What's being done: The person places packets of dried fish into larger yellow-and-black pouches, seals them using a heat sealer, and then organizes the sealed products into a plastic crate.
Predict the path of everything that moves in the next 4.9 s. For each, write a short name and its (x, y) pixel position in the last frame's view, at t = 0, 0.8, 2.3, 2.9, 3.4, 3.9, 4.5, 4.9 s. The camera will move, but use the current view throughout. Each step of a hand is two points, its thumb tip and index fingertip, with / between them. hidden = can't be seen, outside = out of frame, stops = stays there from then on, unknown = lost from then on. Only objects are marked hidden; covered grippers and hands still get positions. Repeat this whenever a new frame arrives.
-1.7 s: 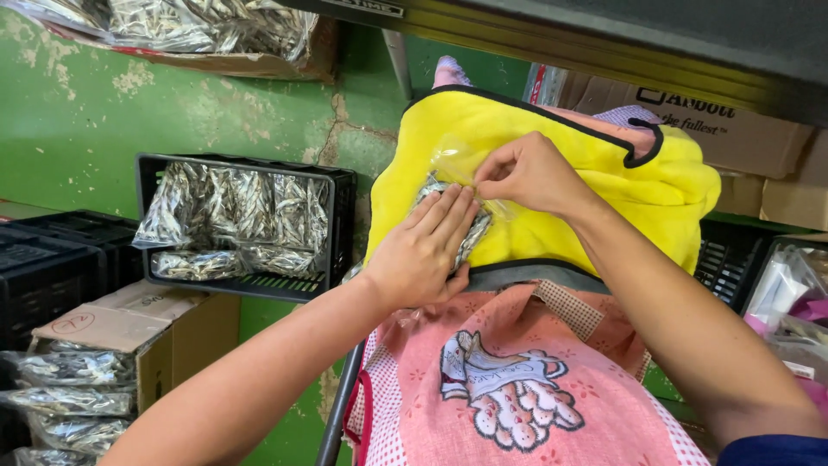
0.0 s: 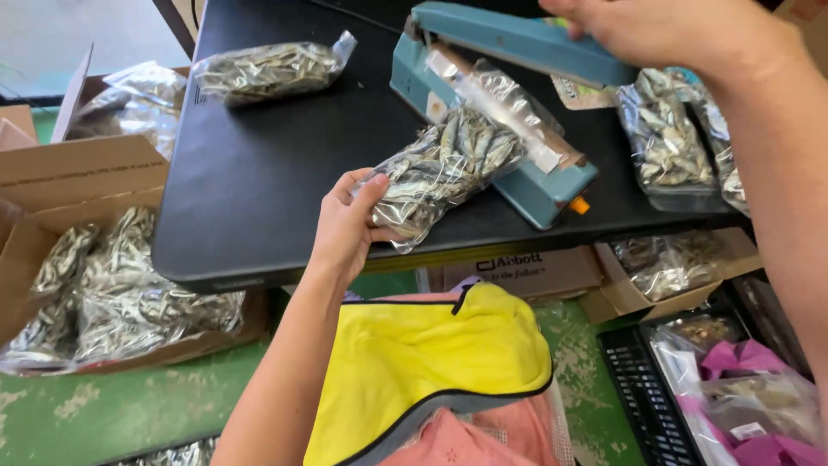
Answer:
clear bag of dried fish: (442, 168) (439, 171) (439, 182) (436, 176) (553, 254) (702, 136) stops
teal heat sealer lever: (524, 41) (483, 67) (488, 71) (498, 70) (529, 47) stops
left hand: (384, 177)/(383, 176) (379, 166)/(377, 163) (383, 172)/(380, 169) (379, 176)/(379, 173) (509, 236)/(504, 206) (600, 257)/(596, 219) (378, 189)/(370, 161) (343, 162)/(331, 140)
right hand: outside/(595, 48) (551, 102)/(584, 138) (566, 112)/(582, 156) (566, 102)/(592, 137) (684, 231)/(675, 225) (738, 199)/(721, 196) (384, 179)/(378, 153) (302, 70)/(331, 37)

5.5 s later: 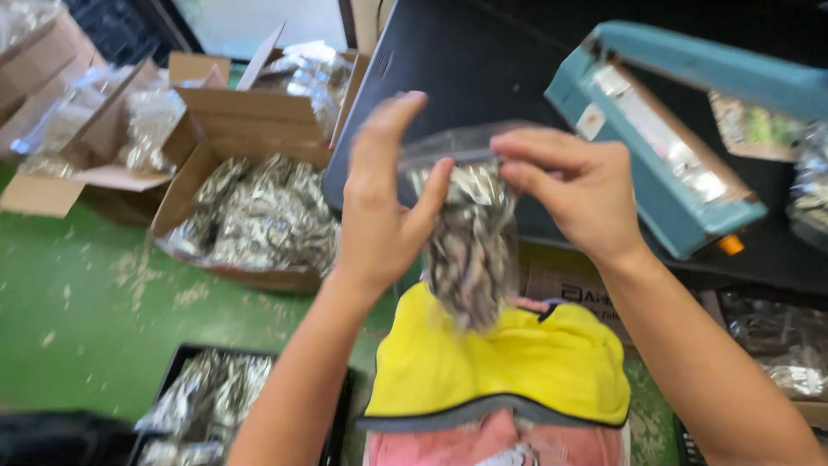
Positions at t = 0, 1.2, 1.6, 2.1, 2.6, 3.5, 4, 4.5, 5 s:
clear bag of dried fish: (466, 233) (435, 325) (425, 323) (439, 346) (409, 375) (386, 371) (398, 359) (411, 354) (414, 350)
left hand: (449, 169)/(428, 116) (428, 279)/(423, 282) (451, 342)/(439, 291) (472, 362)/(447, 317) (437, 363)/(414, 320) (451, 406)/(431, 389) (452, 399)/(444, 361) (450, 393)/(454, 340) (453, 391)/(458, 339)
right hand: (495, 169)/(504, 137) (440, 300)/(447, 294) (455, 295)/(461, 298) (465, 304)/(459, 301) (455, 337)/(451, 326) (384, 366)/(398, 356) (430, 332)/(431, 318) (472, 348)/(470, 344) (464, 336)/(467, 336)

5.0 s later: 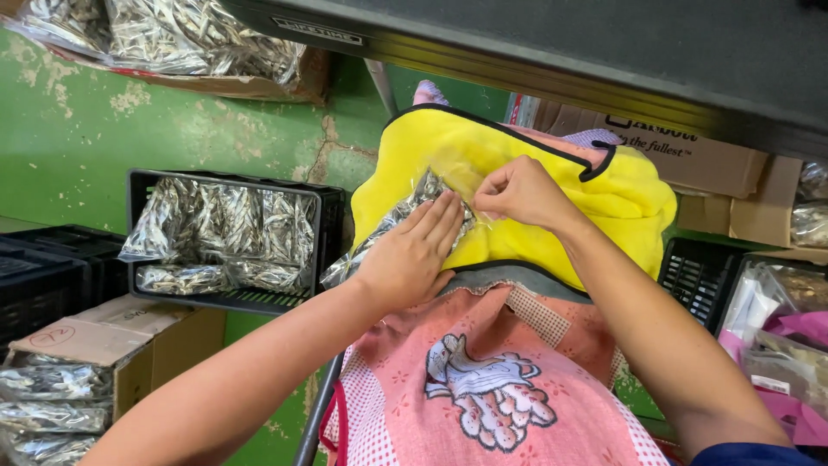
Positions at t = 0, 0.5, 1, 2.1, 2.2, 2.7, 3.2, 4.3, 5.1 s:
clear bag of dried fish: (404, 220) (405, 218) (405, 220) outside outside outside outside outside outside
left hand: (449, 274)/(462, 214) (451, 272)/(463, 211) (455, 274)/(463, 209) outside outside outside outside outside outside
right hand: (471, 206)/(474, 206) (450, 181)/(456, 181) (414, 162)/(421, 156) unknown

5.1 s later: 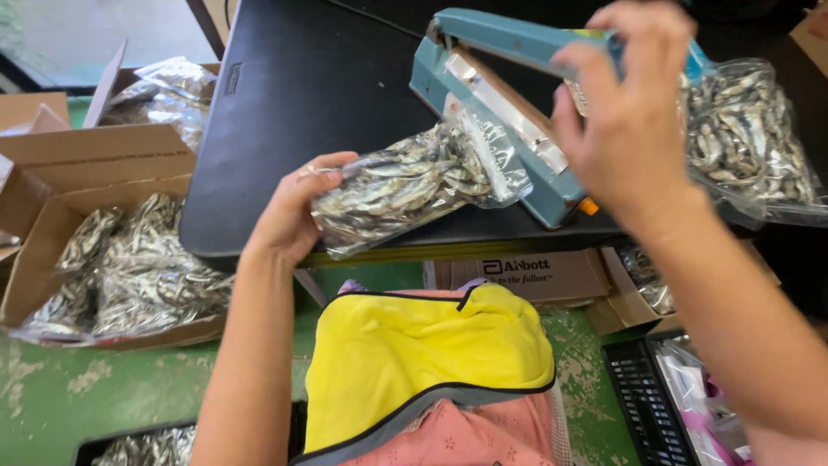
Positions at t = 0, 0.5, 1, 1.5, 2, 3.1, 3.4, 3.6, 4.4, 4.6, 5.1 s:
clear bag of dried fish: (414, 181) (316, 142) (311, 105) (400, 156) (340, 124) (360, 123) (333, 111) (321, 97) (395, 110) (400, 116) (399, 117)
teal heat sealer lever: (530, 39) (551, 44) stops
metal hole punch with black handles: hidden (461, 158) (461, 158) (461, 158) hidden (448, 149) (463, 176) (459, 235) (425, 248) stops
left hand: (340, 174)/(353, 154) (345, 183)/(283, 154) (358, 181)/(327, 138) (411, 215)/(384, 173) (382, 177)/(321, 132) (384, 179)/(332, 133) (361, 170)/(305, 124) (348, 166)/(286, 103) (397, 193)/(344, 106) (401, 192)/(345, 105) (403, 192)/(352, 109)
right hand: (558, 88)/(562, 59) (391, 183)/(413, 154) (324, 166)/(345, 177) (382, 207)/(389, 203) (391, 160)/(391, 163) (445, 182)/(467, 152) (465, 203)/(485, 188) (462, 255)/(452, 232) (406, 267)/(416, 270) (408, 266)/(419, 271) (416, 272)/(434, 279)

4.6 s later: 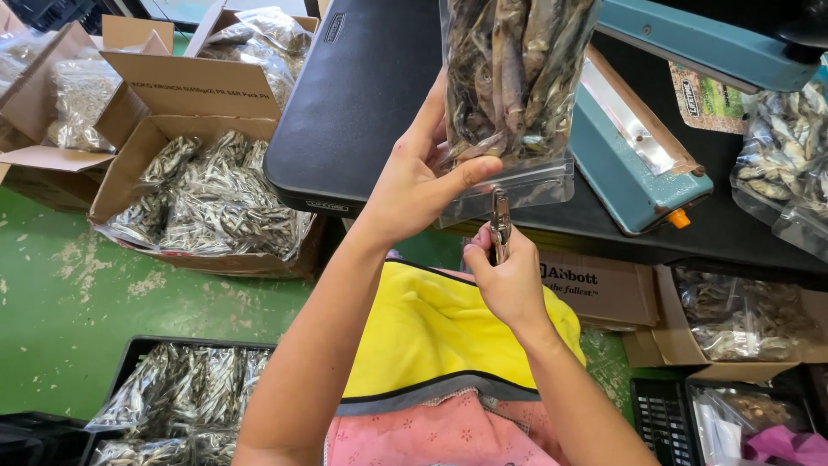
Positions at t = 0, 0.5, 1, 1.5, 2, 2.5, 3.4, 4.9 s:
clear bag of dried fish: (812, 188) (812, 188) (812, 188) (812, 188) (812, 188) (812, 188) outside (500, 170)
clear bag of dried fish: (514, 84) (510, 86) (463, 117) (438, 119) (473, 172) (420, 111) stops
metal hole punch with black handles: (499, 229) (502, 232) (496, 229) (456, 223) (567, 263) (756, 313) (778, 280) (513, 289)
left hand: (496, 164)/(459, 64) (496, 164)/(463, 70) (464, 127)/(432, 115) (427, 218)/(446, 229) (512, 238)/(533, 249) (697, 263)/(691, 265) (789, 249)/(782, 245) (485, 230)/(489, 232)
right hand: (471, 245)/(482, 253) (476, 254)/(495, 264) (483, 253)/(475, 246) (449, 236)/(445, 234) (559, 279)/(555, 274) (731, 312)/(733, 298) (736, 281)/(727, 291) (499, 306)/(508, 305)

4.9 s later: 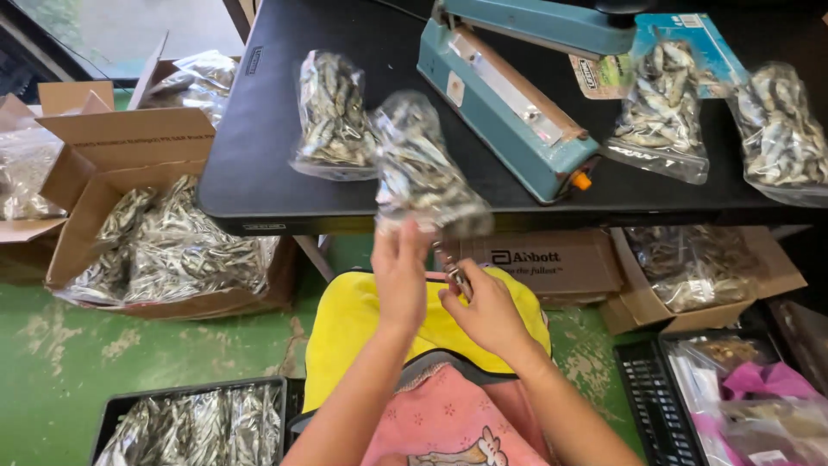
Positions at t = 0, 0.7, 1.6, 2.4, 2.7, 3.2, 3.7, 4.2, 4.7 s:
clear bag of dried fish: (422, 166) (385, 122) stops
clear bag of dried fish: (660, 110) (660, 110) (660, 163) (666, 163) (678, 133) (693, 116) stops
clear bag of dried fish: (780, 132) (780, 132) (780, 132) (780, 132) (780, 132) (781, 157) (771, 160) stops
metal hole punch with black handles: (455, 274) (713, 183) (643, 275) (647, 268) (718, 270) (756, 269) (707, 265) (715, 265) (728, 257)
left hand: (409, 221)/(415, 223) (601, 230)/(605, 237) (641, 231)/(640, 233) (641, 231)/(643, 233) (636, 170)/(643, 170) (742, 218)/(724, 221) (717, 211)/(718, 213) (722, 227)/(721, 226) (717, 231)/(718, 230)
right hand: (447, 292)/(456, 290) (698, 186)/(679, 175) (613, 289)/(620, 284) (615, 283)/(626, 284) (695, 275)/(712, 260) (718, 265)/(732, 243) (670, 282)/(681, 277) (680, 281)/(690, 280) (688, 269)/(695, 272)

